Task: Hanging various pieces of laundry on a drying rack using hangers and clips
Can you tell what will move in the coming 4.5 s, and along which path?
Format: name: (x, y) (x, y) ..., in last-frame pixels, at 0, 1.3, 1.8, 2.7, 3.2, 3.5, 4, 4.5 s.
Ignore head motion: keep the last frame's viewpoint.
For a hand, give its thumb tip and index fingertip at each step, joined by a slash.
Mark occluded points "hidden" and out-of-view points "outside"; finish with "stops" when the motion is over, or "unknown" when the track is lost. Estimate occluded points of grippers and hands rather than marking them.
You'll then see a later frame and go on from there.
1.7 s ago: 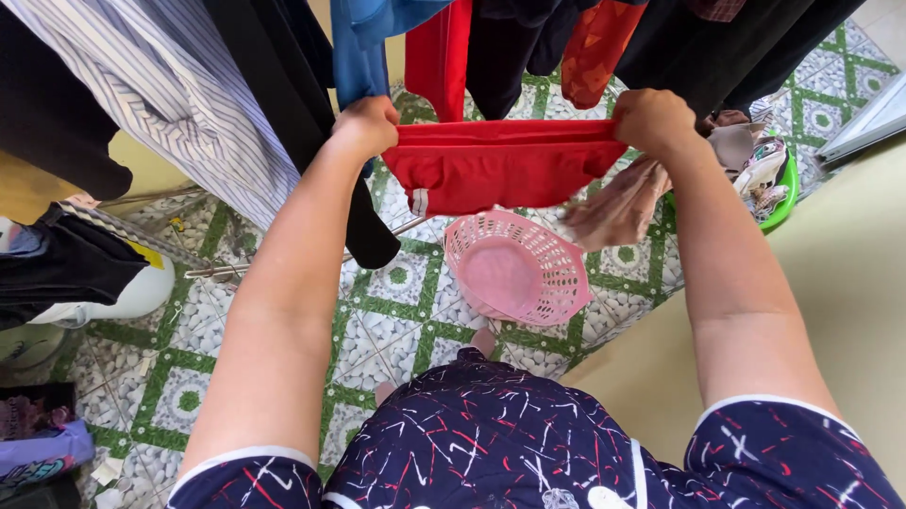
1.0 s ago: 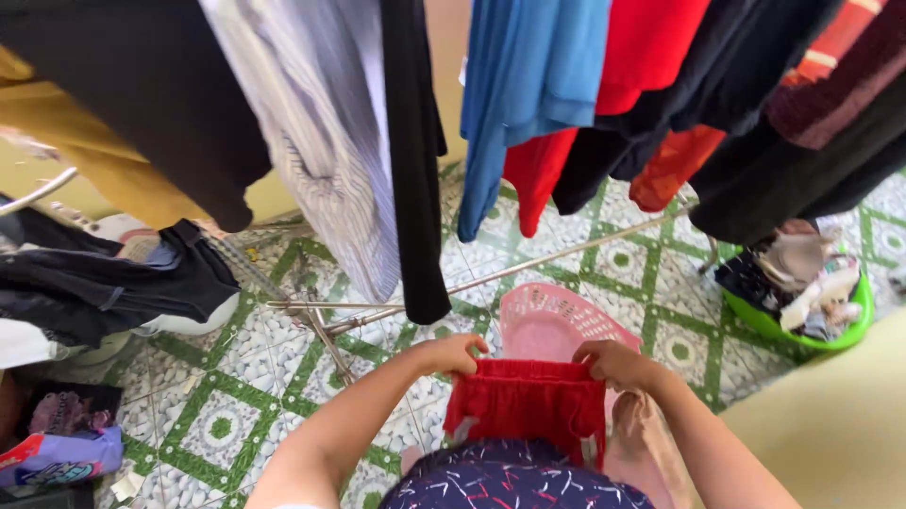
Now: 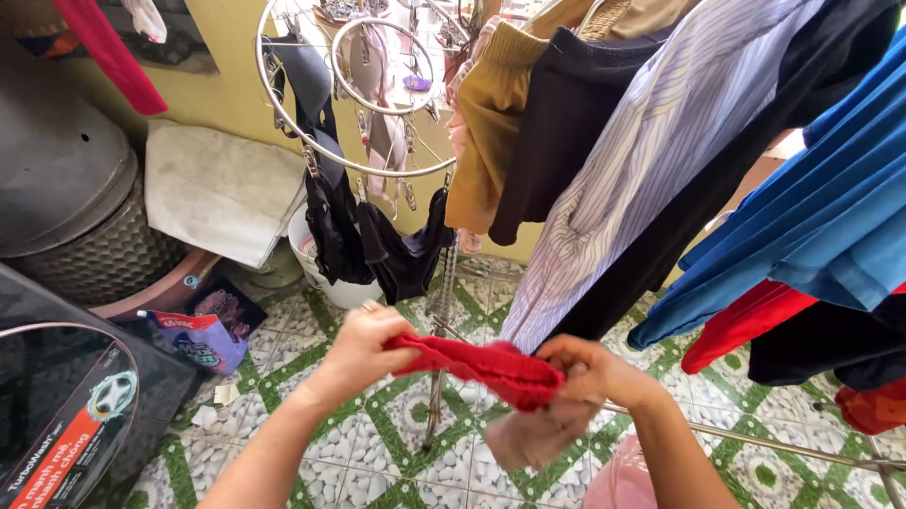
red shorts: (478, 368) (215, 370) (25, 293) outside outside outside outside outside
pale pink garment: (538, 431) (129, 277) outside outside outside outside outside outside
wire hanger: hidden hidden hidden hidden hidden outside (260, 99) (278, 160)
left hand: (421, 350)/(414, 348) (211, 327)/(206, 307) outside outside outside outside outside (4, 107)/(14, 107)
right hand: (562, 396)/(537, 361) (81, 238)/(61, 231) outside outside outside outside (274, 94)/(275, 90) (343, 153)/(329, 147)

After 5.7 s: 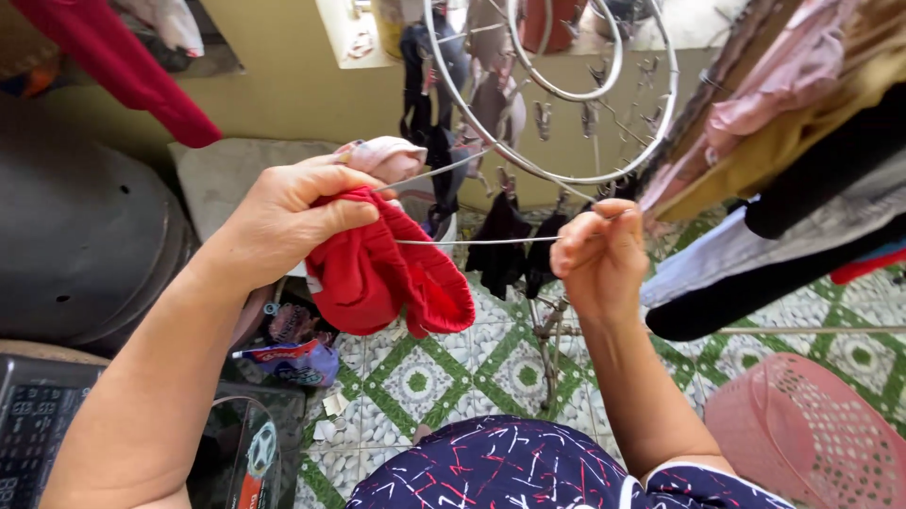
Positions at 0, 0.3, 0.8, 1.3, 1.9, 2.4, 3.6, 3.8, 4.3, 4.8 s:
red shorts: (382, 269) (379, 278) (364, 288) (423, 290) (453, 369) (460, 316) (422, 319) (552, 292) (669, 88) (844, 44)
pale pink garment: (382, 158) (378, 154) (338, 160) (304, 227) (358, 283) (304, 261) (327, 281) (340, 274) (348, 280) (374, 283)
wire hanger: (495, 191) (501, 187) (461, 159) (405, 215) (419, 283) (468, 260) (412, 230) (566, 164) outside outside
left hand: (378, 212)/(385, 190) (375, 212)/(386, 195) (351, 215)/(356, 191) (308, 274)/(319, 254) (364, 309)/(364, 289) (299, 254)/(300, 239) (316, 259)/(329, 251) (328, 253)/(338, 244) (333, 251)/(343, 242) (365, 267)/(376, 255)
right hand: (633, 218)/(600, 202) (445, 337)/(439, 288) (431, 329)/(444, 300) (535, 275)/(543, 261) (519, 361)/(493, 320) (463, 324)/(466, 292) (499, 319)/(478, 287) (744, 317)/(722, 259) outside outside

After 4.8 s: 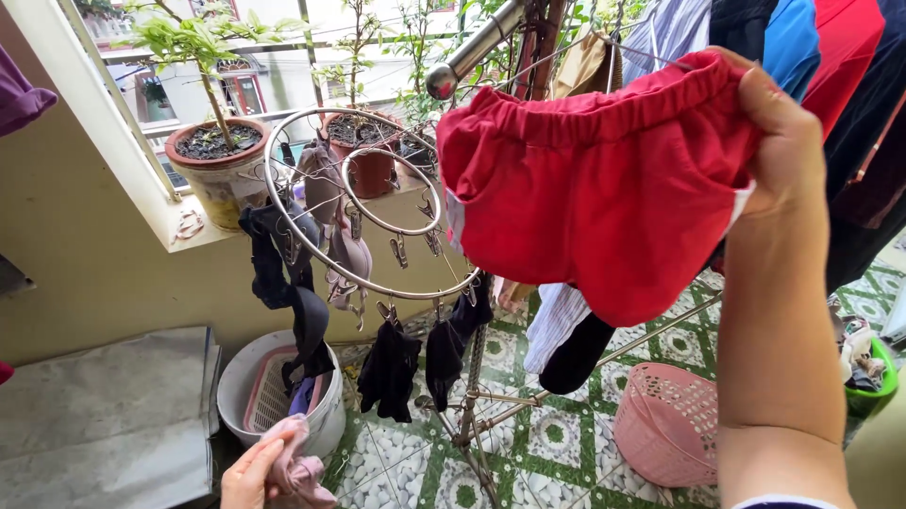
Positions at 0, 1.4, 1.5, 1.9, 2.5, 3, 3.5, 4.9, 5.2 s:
red shorts: (595, 184) (528, 171) (528, 152) (556, 188) (527, 198) (500, 216) (489, 209) (484, 222) (476, 215)
pale pink garment: (297, 467) (393, 485) (391, 486) (389, 486) (388, 484) (391, 488) (394, 487) (396, 508) (400, 507)
wire hanger: (595, 42) (548, 50) (555, 51) (582, 58) (556, 80) (532, 119) (525, 106) (522, 130) (509, 121)
left hand: (283, 452)/(293, 432) (394, 456)/(407, 423) (395, 456)/(407, 425) (390, 462)/(402, 432) (387, 465)/(400, 433) (389, 469)/(402, 438) (382, 482)/(395, 448) (388, 494)/(403, 466) (391, 498)/(404, 469)
right hand: (745, 74)/(715, 59) (650, 113)/(636, 104) (647, 102)/(635, 91) (668, 131)/(664, 109) (655, 159)/(654, 137) (613, 207)/(618, 186) (612, 193)/(614, 168) (582, 195)/(586, 181) (581, 211)/(578, 197)

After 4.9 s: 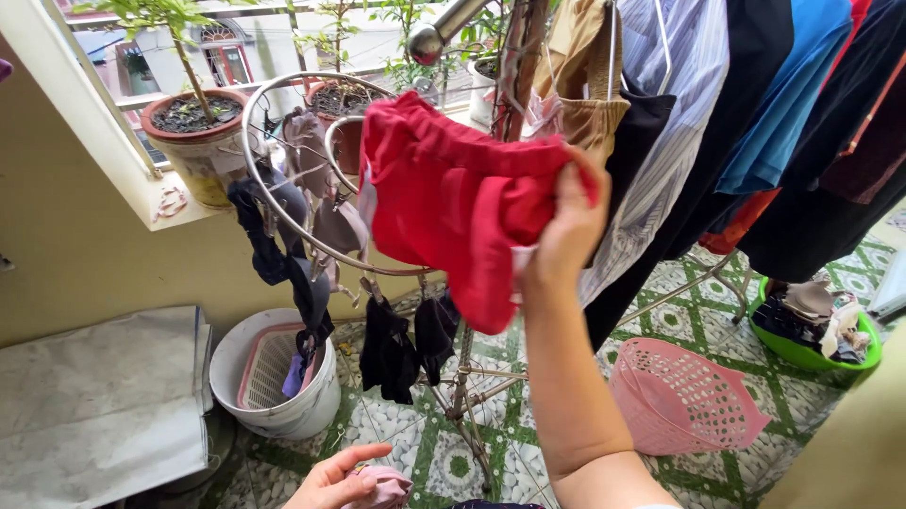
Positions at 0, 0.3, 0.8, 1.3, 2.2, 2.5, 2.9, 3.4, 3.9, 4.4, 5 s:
red shorts: (464, 198) (458, 191) (545, 184) (494, 224) (81, 357) (9, 391) outside outside (24, 285) (64, 256) (77, 259)
pale pink garment: (382, 488) (387, 487) (402, 478) (422, 467) outside outside outside outside outside outside outside
wire hanger: (503, 99) (490, 90) (572, 53) (443, 81) outside outside outside outside outside outside outside
right hand: (566, 168)/(570, 154) (566, 185)/(563, 171) (685, 122)/(684, 107) (536, 113)/(522, 93) (112, 256)/(103, 230) (27, 272)/(23, 246) outside (15, 181)/(6, 158) (39, 192)/(28, 172) (101, 173)/(90, 153) (92, 177)/(81, 159)

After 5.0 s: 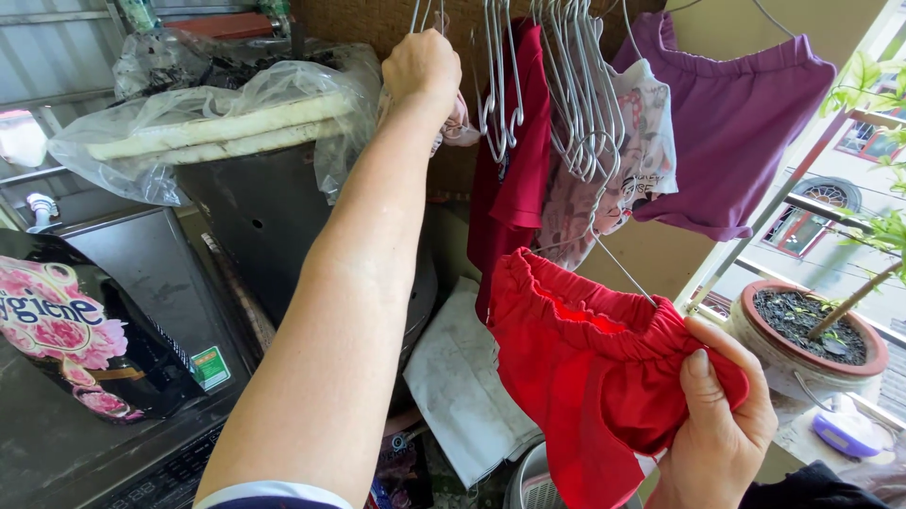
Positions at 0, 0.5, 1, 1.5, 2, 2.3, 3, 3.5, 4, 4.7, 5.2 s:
red shorts: (602, 375) (597, 363) (613, 358) (608, 350) (603, 352) (611, 354) (601, 343) (594, 328) (609, 335) (542, 306) (512, 301)
pale pink garment: (456, 124) (422, 191) (459, 232) (482, 225) (492, 221) (501, 215) (509, 208) (537, 180) (529, 194) (449, 207) (405, 199)
wire hanger: (595, 238) (595, 220) (612, 216) (608, 220) (595, 217) (602, 219) (595, 206) (581, 194) (605, 197) (531, 162) (492, 159)
bunch of wire hangers: (495, 85) (518, 98) (510, 95) (511, 80) (514, 87) (519, 93) (525, 90) (524, 68) (514, 69) (442, 68) (390, 72)
left hand: (437, 54)/(438, 63) (446, 100)/(445, 91) (510, 120)/(479, 116) (534, 111)/(514, 119) (517, 131)/(498, 121) (519, 121)/(497, 122) (538, 92)/(518, 117) (565, 105)/(514, 102) (554, 104)/(536, 121) (434, 92)/(441, 125) (383, 90)/(402, 112)
right hand: (697, 352)/(703, 325) (703, 353)/(720, 325) (712, 344)/(730, 316) (705, 330)/(716, 302) (702, 326)/(711, 302) (705, 329)/(716, 303) (693, 312)/(703, 290) (679, 290)/(687, 269) (702, 296)/(714, 275) (633, 265)/(646, 244) (590, 253)/(600, 231)

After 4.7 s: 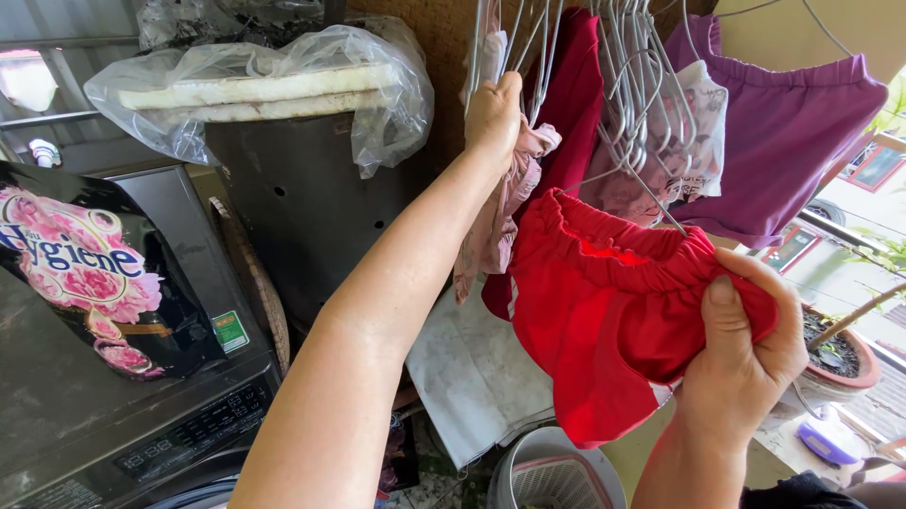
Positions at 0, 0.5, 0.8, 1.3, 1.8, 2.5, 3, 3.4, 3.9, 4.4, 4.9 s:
red shorts: (616, 308) (592, 301) (570, 292) (489, 235) (474, 201) (430, 194) (433, 171) (416, 190) (447, 174) (478, 73) (486, 57)
pale pink garment: (507, 198) (463, 185) (438, 185) (422, 198) (422, 192) (393, 229) (388, 230) (380, 201) (393, 199) (401, 197) (407, 232)
wire hanger: (626, 165) (598, 159) (583, 130) (513, 92) (522, 69) (481, 64) (511, 52) (479, 77) (514, 63) (516, 29) outside
bunch of wire hangers: (521, 57) (463, 53) (444, 43) (450, 48) (447, 47) (456, 32) (449, 36) (444, 38) (439, 29) (436, 22) (450, 31)
left hand: (512, 81)/(513, 115) (460, 72)/(473, 97) (440, 77)/(443, 85) (439, 69)/(439, 77) (436, 74)/(434, 78) (434, 93)/(447, 86) (434, 87)/(444, 87) (461, 78)/(433, 80) (440, 105)/(429, 82) (445, 103)/(434, 76) (454, 144)/(437, 91)
right hand: (722, 280)/(736, 261) (684, 263)/(695, 243) (678, 253)/(695, 232) (530, 211)/(535, 181) (505, 144)/(508, 117) (464, 133)/(474, 100) (473, 124)/(500, 101) (430, 172)/(454, 146) (468, 143)/(493, 119) outside (462, 63)/(508, 24)

